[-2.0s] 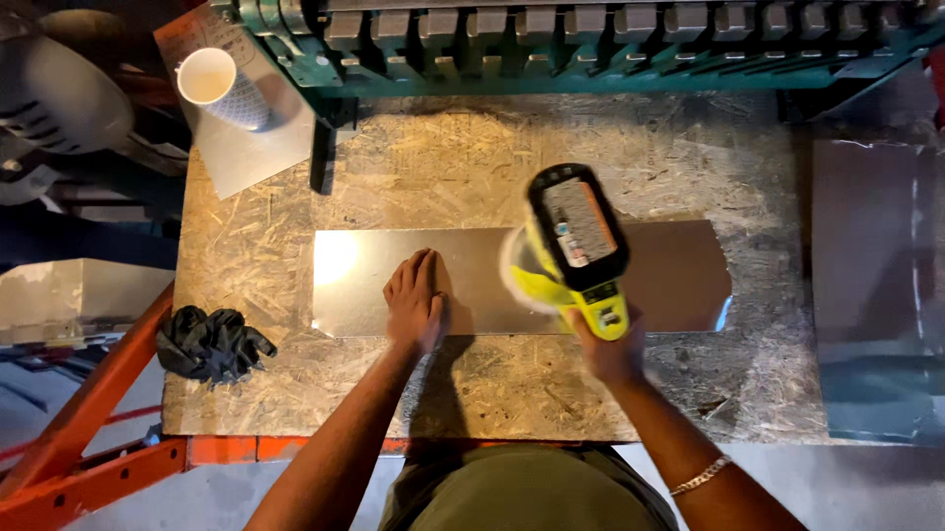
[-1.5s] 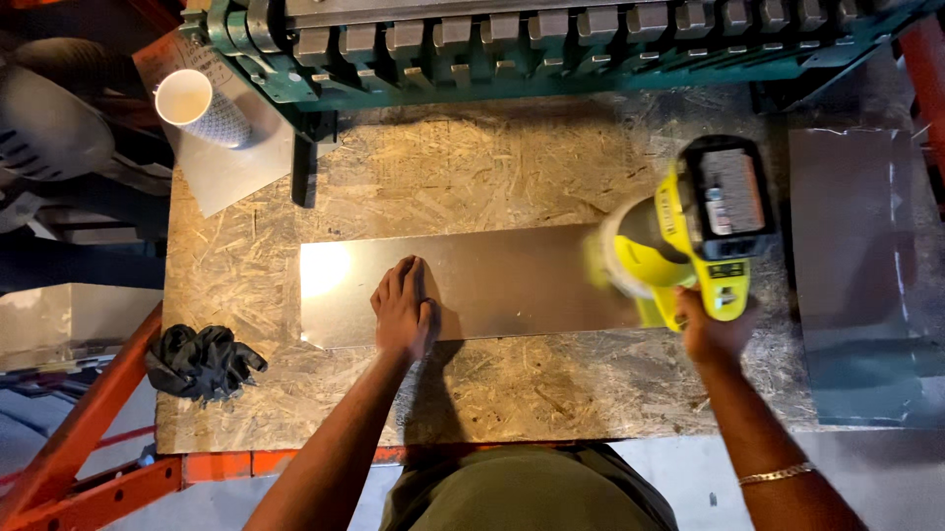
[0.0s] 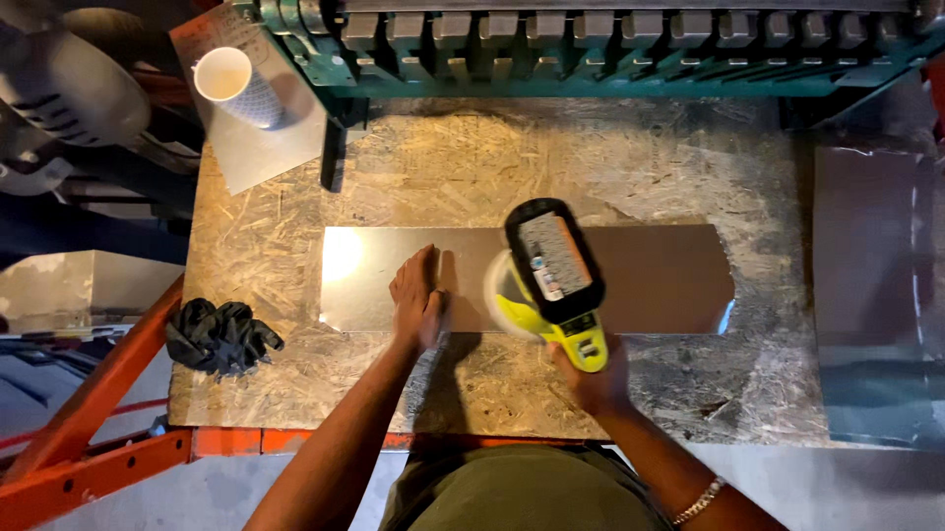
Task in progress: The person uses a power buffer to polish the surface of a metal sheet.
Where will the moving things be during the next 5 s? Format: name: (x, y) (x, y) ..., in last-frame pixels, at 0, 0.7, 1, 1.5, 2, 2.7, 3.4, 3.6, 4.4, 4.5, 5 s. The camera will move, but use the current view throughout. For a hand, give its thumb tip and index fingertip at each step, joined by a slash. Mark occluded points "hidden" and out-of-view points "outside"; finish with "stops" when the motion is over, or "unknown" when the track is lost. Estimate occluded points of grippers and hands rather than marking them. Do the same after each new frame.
yellow and black cordless power buffer: (549, 283) (560, 251) (666, 245) (746, 250) (698, 303) (554, 288) (576, 250) (632, 243) (727, 278) (710, 289) (605, 290)
right hand: (557, 339)/(570, 329) (556, 317)/(576, 294) (645, 302)/(670, 306) (723, 303)/(740, 315) (682, 368)/(694, 371) (555, 351)/(568, 349) (566, 308)/(602, 303) (620, 301)/(649, 291) (697, 339)/(710, 351) (686, 350)/(694, 361) (603, 350)/(618, 345)

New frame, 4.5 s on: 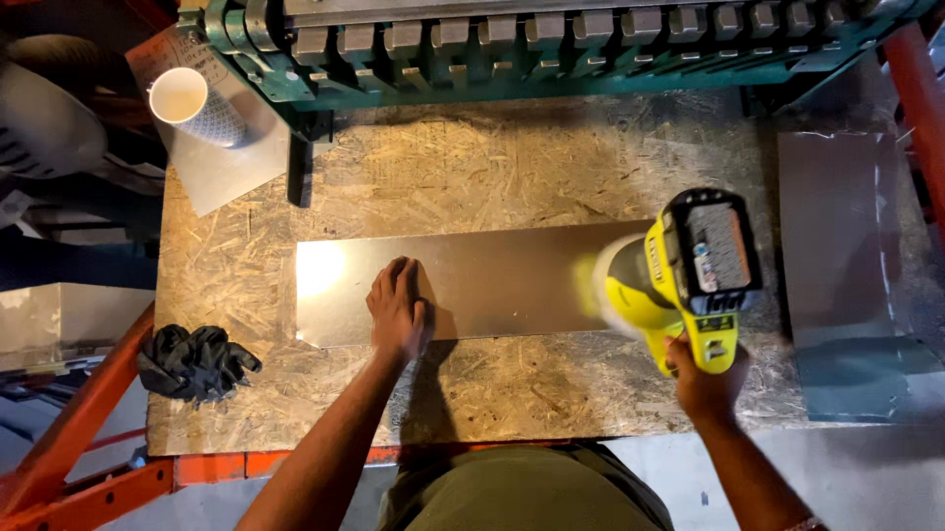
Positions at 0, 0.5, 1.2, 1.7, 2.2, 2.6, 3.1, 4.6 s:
yellow and black cordless power buffer: (682, 279) (580, 287) (471, 284) (542, 241) (677, 232) (711, 238) (666, 294) (708, 299)
left hand: (422, 307)/(415, 261) (420, 305)/(415, 262) (404, 296)/(391, 260) (412, 299)/(414, 269) (412, 301)/(414, 269) (415, 301)/(416, 272) (414, 302)/(414, 271) (430, 303)/(415, 273)
right hand: (664, 340)/(671, 351) (582, 347)/(596, 340) (488, 339)/(494, 340) (538, 300)/(570, 284) (657, 295)/(672, 296) (693, 302)/(704, 307) (660, 357)/(668, 359) (686, 358)/(694, 367)

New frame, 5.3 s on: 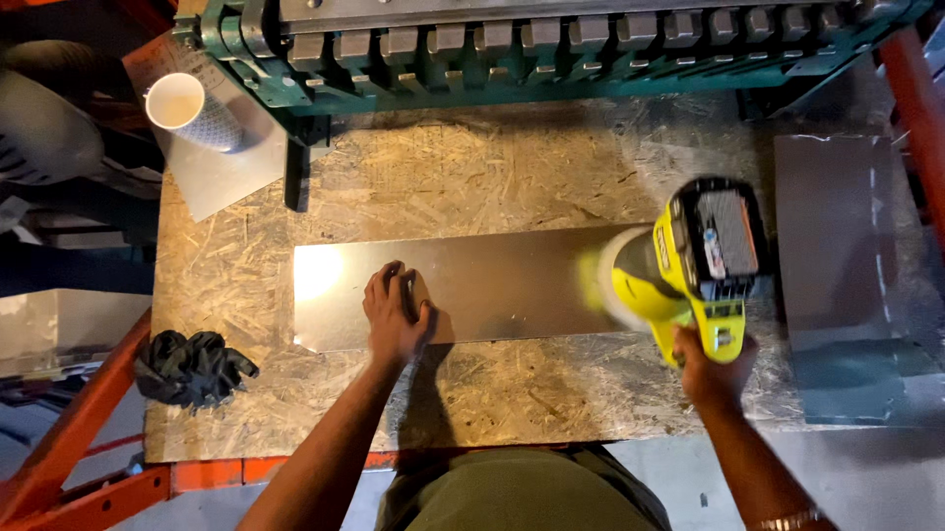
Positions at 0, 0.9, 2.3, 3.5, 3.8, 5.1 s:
yellow and black cordless power buffer: (692, 267) (596, 256) (478, 246) (383, 255) (327, 266) (513, 238)
left hand: (428, 307)/(413, 276) (426, 307)/(414, 274) (503, 314)/(500, 327) (379, 313)/(391, 320) (330, 320)/(345, 325) (515, 302)/(512, 312)
right hand: (671, 331)/(684, 342) (585, 319)/(600, 319) (596, 310)/(615, 242) stops

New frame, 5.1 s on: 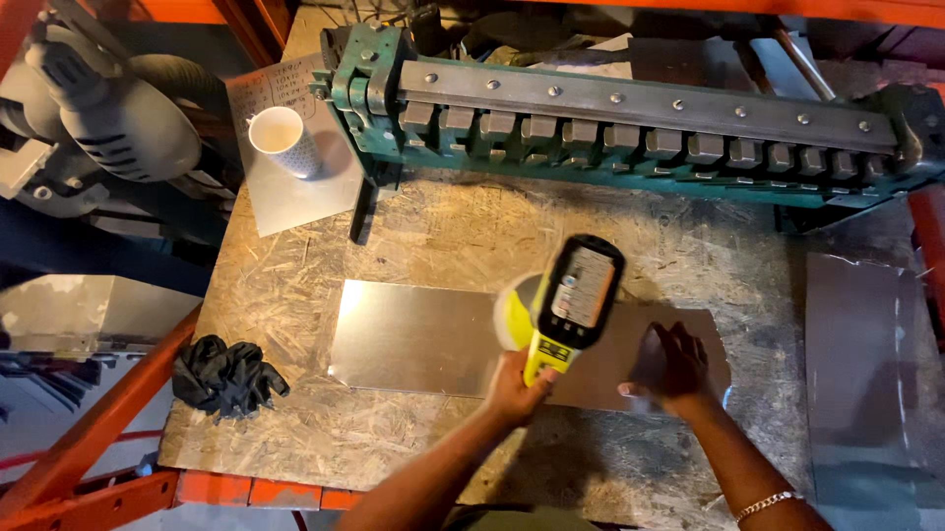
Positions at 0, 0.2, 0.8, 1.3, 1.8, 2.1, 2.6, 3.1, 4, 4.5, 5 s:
yellow and black cordless power buffer: (563, 308) (586, 324) (472, 302) (372, 306) (390, 301) (453, 298) (548, 310) (497, 303) (359, 288) (447, 289) (536, 304)
left hand: (558, 370)/(551, 379) (576, 387)/(571, 390) (465, 365)/(466, 372) (370, 357)/(379, 373) (396, 355)/(402, 370) (457, 359)/(456, 366) (543, 369)/(534, 378) (488, 364)/(486, 371) (369, 339)/(380, 351) (453, 351)/(454, 368) (529, 367)/(521, 376)

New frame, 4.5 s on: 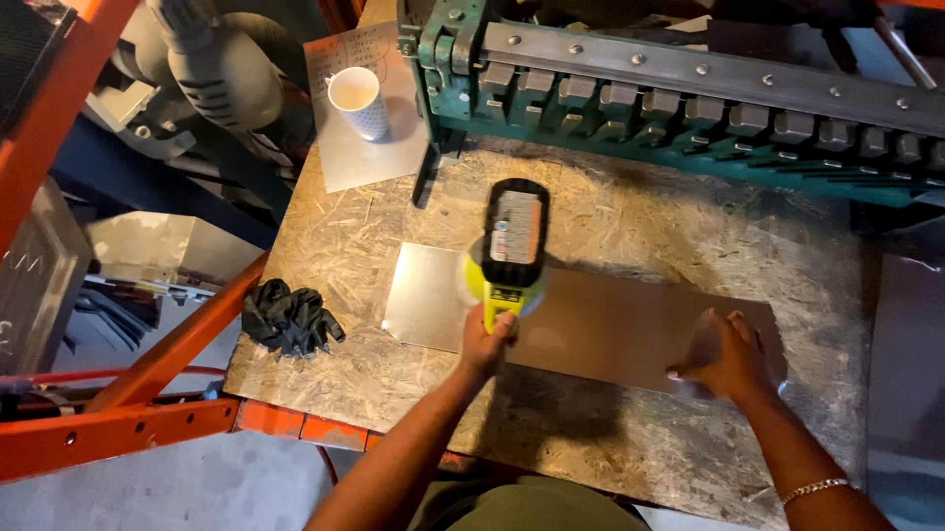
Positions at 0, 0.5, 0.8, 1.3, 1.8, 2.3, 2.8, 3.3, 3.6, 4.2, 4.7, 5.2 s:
yellow and black cordless power buffer: (509, 254) (599, 276) (566, 272) (451, 270) (400, 280) (486, 272) (598, 280) (587, 318) (525, 308) (409, 286) (437, 296) (548, 297)
left hand: (511, 314)/(508, 332) (586, 336)/(575, 346) (557, 333)/(551, 344) (442, 325)/(448, 338) (394, 331)/(409, 341) (472, 328)/(472, 343) (582, 339)/(571, 354) (562, 378)/(554, 384) (503, 372)/(500, 378) (396, 345)/(407, 365) (424, 355)/(433, 376) (527, 358)/(520, 371)
right hand: (670, 376)/(712, 312) (671, 372)/(704, 311) (682, 374)/(708, 310) (676, 377)/(712, 311) (674, 378)/(711, 313) (670, 375)/(713, 313) (672, 372)/(707, 308) (676, 370)/(707, 310) (691, 377)/(710, 311) (670, 376)/(715, 313) (670, 377)/(714, 313) (681, 375)/(707, 309)

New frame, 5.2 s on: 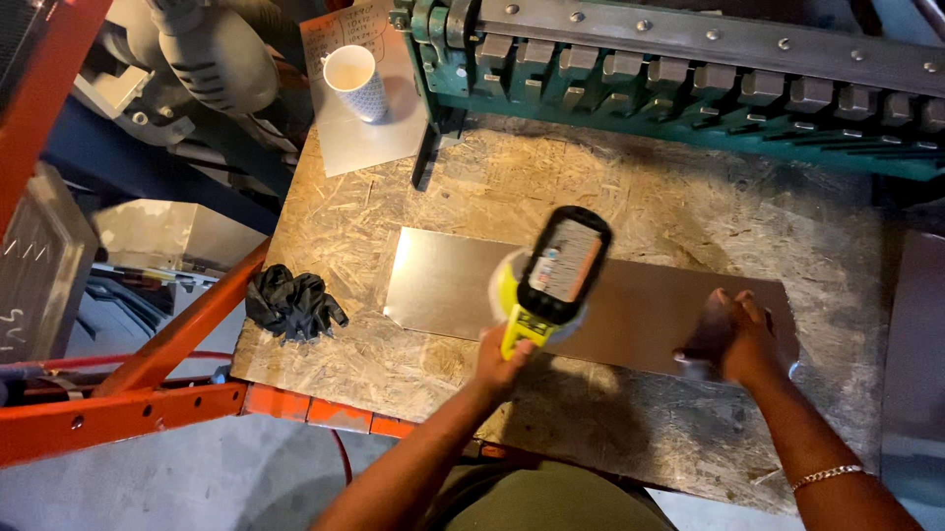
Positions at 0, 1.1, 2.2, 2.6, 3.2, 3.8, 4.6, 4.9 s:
yellow and black cordless power buffer: (551, 279) (520, 270) (424, 267) (504, 265) (627, 293) (559, 277) (434, 260) (433, 258)
left hand: (528, 341)/(523, 354) (490, 331)/(493, 345) (413, 327)/(424, 346) (487, 328)/(486, 346) (590, 347)/(596, 350) (527, 335)/(530, 342) (433, 316)/(444, 331) (437, 315)/(445, 330)

